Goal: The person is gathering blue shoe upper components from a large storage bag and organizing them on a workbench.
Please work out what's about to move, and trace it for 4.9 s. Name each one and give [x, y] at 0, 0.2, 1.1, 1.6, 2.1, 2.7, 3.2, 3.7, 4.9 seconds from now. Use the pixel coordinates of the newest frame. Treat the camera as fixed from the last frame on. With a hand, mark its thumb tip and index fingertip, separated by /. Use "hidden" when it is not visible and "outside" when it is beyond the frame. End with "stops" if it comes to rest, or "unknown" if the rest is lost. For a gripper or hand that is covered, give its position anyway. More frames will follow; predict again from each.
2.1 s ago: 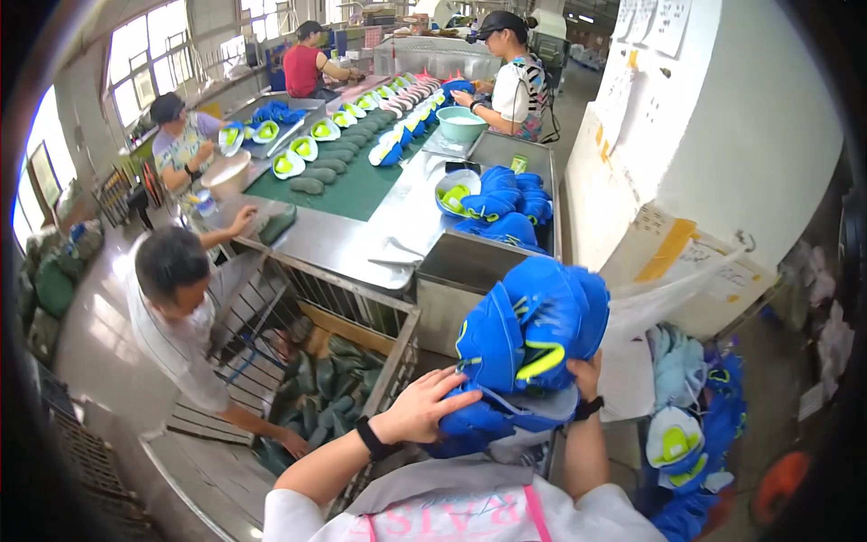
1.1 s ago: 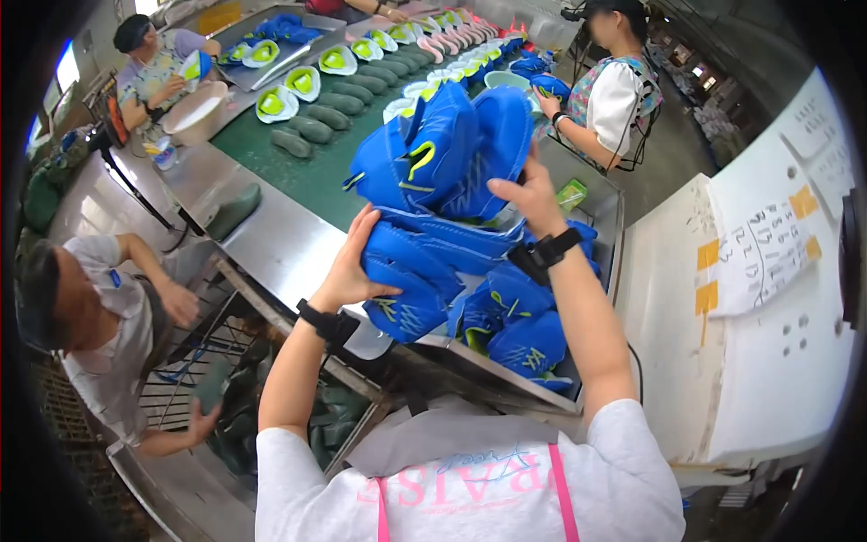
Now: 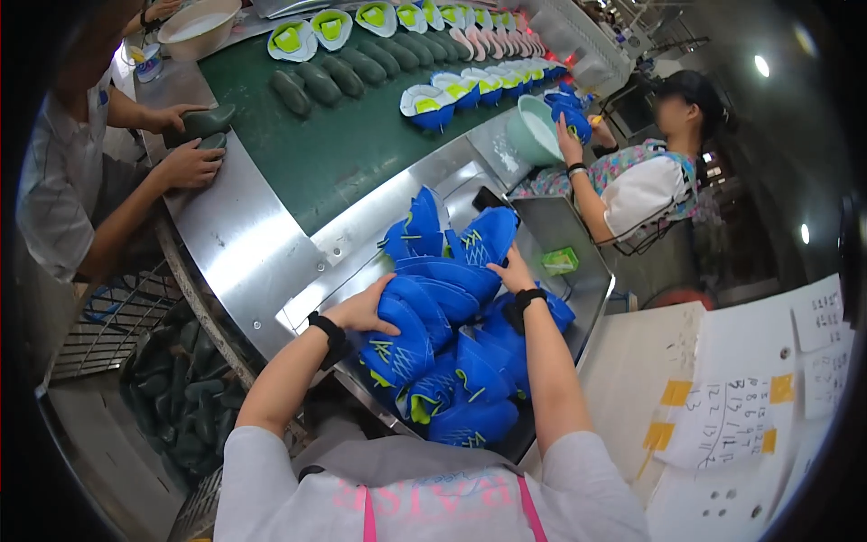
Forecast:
left hand: [397, 332]/[397, 274] [391, 318]/[370, 275] [394, 379]/[399, 346] [387, 384]/[403, 349] [407, 427]/[421, 408] [430, 461]/[442, 440] [421, 448]/[439, 441] [435, 452]/[451, 449] [426, 449]/[443, 445]
right hand: [488, 267]/[497, 237] [486, 263]/[508, 237] [405, 401]/[407, 379] [391, 432]/[398, 426] [387, 433]/[386, 415] [397, 439]/[396, 420] [396, 417]/[407, 401] [440, 429]/[427, 411] [445, 421]/[425, 402]

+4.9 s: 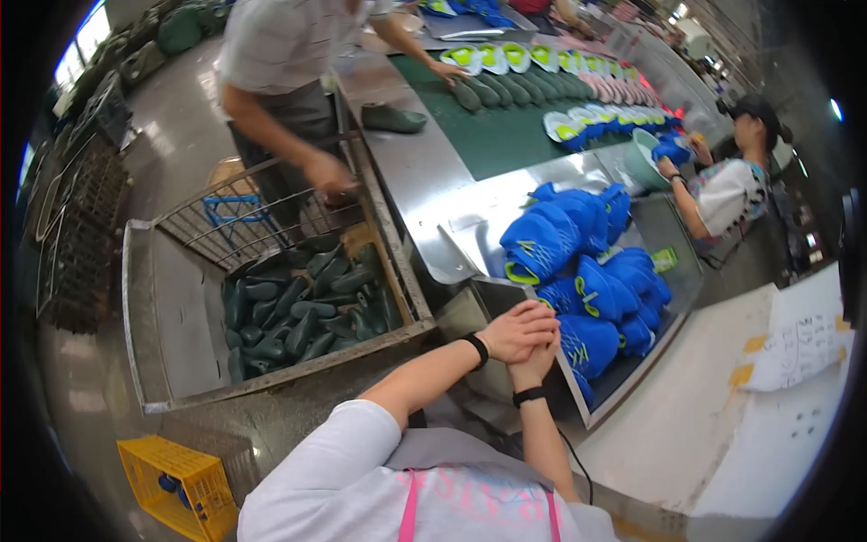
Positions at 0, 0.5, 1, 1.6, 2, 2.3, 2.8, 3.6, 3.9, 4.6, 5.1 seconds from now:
strung bundle of blue shoe uppers: hidden hidden outside outside outside outside outside outside outside [341, 529] [229, 487]
white string: hidden hidden hidden outside outside outside outside hidden hidden [230, 460] [179, 438]
left hand: [537, 342]/[554, 335] [531, 339]/[549, 333] [525, 335]/[546, 326] [515, 322]/[553, 307] [556, 398]/[578, 380] outside outside outside outside [263, 505]/[266, 501] [196, 471]/[200, 468]
right hand: [555, 330]/[542, 308] [518, 330]/[533, 308] [506, 333]/[518, 313] [395, 529]/[398, 525] outside outside outside outside outside outside [309, 538]/[310, 531]

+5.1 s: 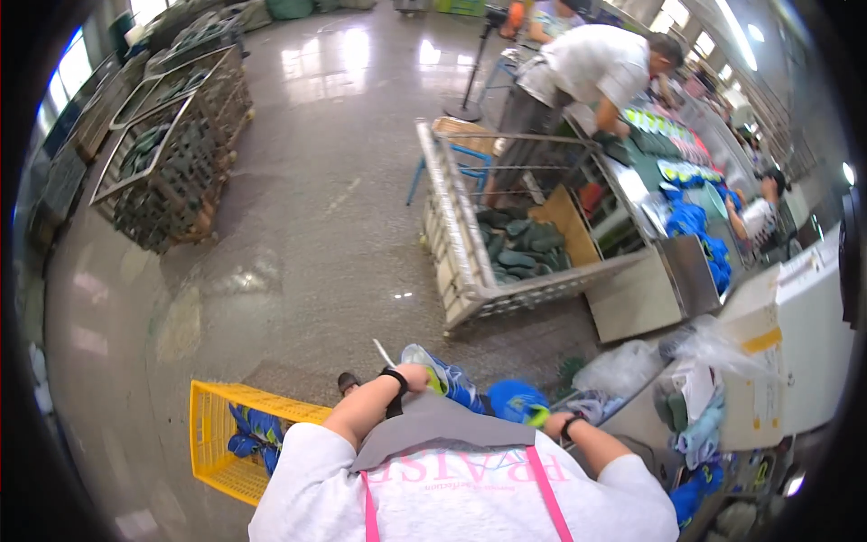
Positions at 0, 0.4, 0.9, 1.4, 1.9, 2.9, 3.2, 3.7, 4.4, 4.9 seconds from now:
strung bundle of blue shoe uppers: [481, 396] [298, 285] [268, 147] [315, 101] outside outside outside outside [508, 4] [544, 2]
white string: [383, 354] [377, 264] [375, 143] [376, 90] hidden hidden [404, 9] [437, 6] [490, 11] [535, 4]
left hand: [422, 388]/[421, 386] [246, 301]/[248, 306] [216, 233]/[221, 234] [271, 141]/[272, 140] [299, 20]/[306, 18] [374, 8]/[378, 9] [400, 9]/[401, 9] [429, 3]/[431, 5] [495, 13]/[495, 13] [541, 6]/[540, 7]
right hand: [552, 440]/[548, 435] [400, 251]/[405, 255] [367, 155]/[364, 165] [369, 84]/[365, 91] [407, 29]/[403, 31] [423, 13]/[418, 13] [442, 5]/[437, 7] [474, 13]/[470, 16] [508, 14]/[504, 15] [553, 16]/[549, 16]

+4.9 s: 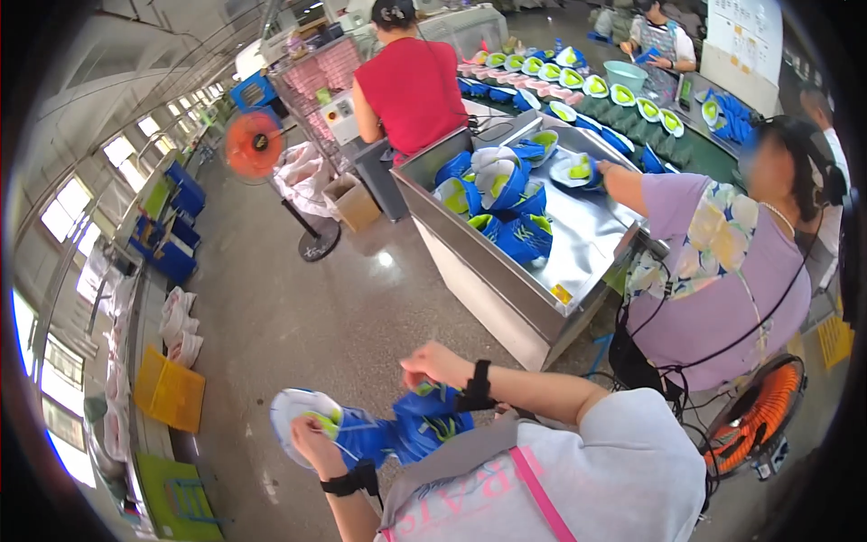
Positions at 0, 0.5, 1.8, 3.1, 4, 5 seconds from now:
strung bundle of blue shoe uppers: [379, 428] [365, 185] [556, 148] [562, 153] stops
white string: [401, 468] [322, 205] [512, 141] [510, 161] [535, 191] [517, 244]
left hand: [303, 419]/[313, 425] [271, 230]/[264, 231] [499, 135]/[504, 139] [475, 140]/[480, 140] [499, 166]/[496, 172] [491, 240]/[487, 246]
right hand: [404, 366]/[412, 385] [440, 184]/[432, 210] [555, 215]/[570, 212] [512, 216]/[513, 222] [577, 225]/[584, 220] [539, 230]/[516, 245]

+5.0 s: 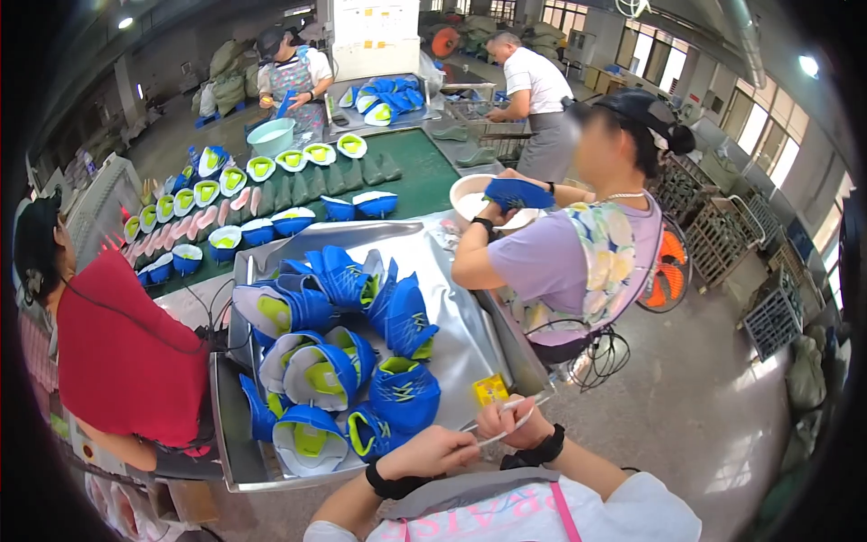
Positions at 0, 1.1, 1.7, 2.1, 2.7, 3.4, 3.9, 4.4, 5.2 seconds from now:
white string: [504, 427] [682, 440] [714, 348] [720, 309] [692, 262] [660, 206] [641, 179] [621, 153] hidden
left hand: [476, 453]/[470, 456] [675, 442]/[688, 435] [713, 348]/[719, 341] [725, 310]/[724, 308] [697, 258]/[694, 261] [670, 208]/[667, 210] [647, 170]/[645, 172] [625, 142]/[624, 142] [588, 107]/[586, 110]
right hand: [520, 401]/[508, 429] [676, 443]/[675, 440] [710, 348]/[708, 350] [717, 312]/[713, 312] [687, 261]/[688, 262] [661, 222]/[662, 223] [639, 186]/[639, 191] [619, 162]/[618, 168] [578, 129]/[574, 131]

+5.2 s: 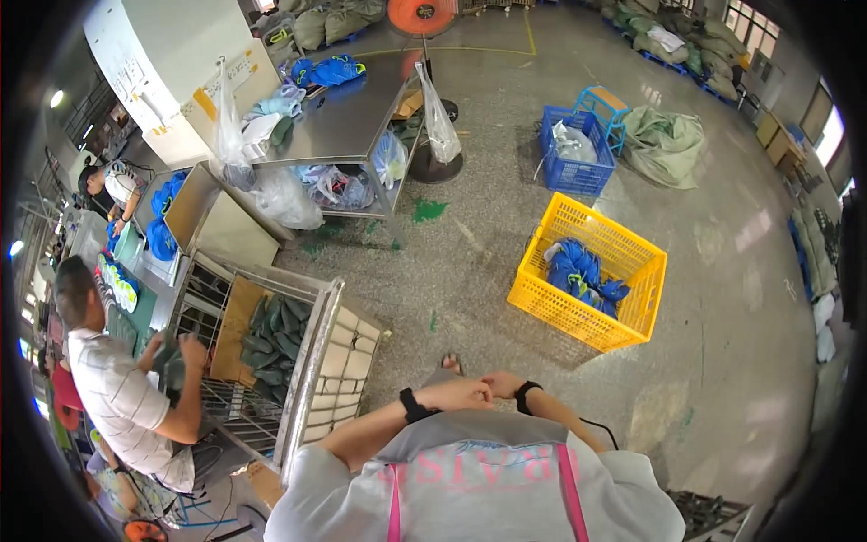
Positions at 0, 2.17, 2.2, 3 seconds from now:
left hand: [492, 410]/[485, 404] [410, 204]/[411, 208] [409, 204]/[411, 208] [440, 189]/[446, 192]
right hand: [480, 396]/[477, 386] [559, 286]/[565, 291] [561, 291]/[565, 296] [574, 282]/[572, 286]

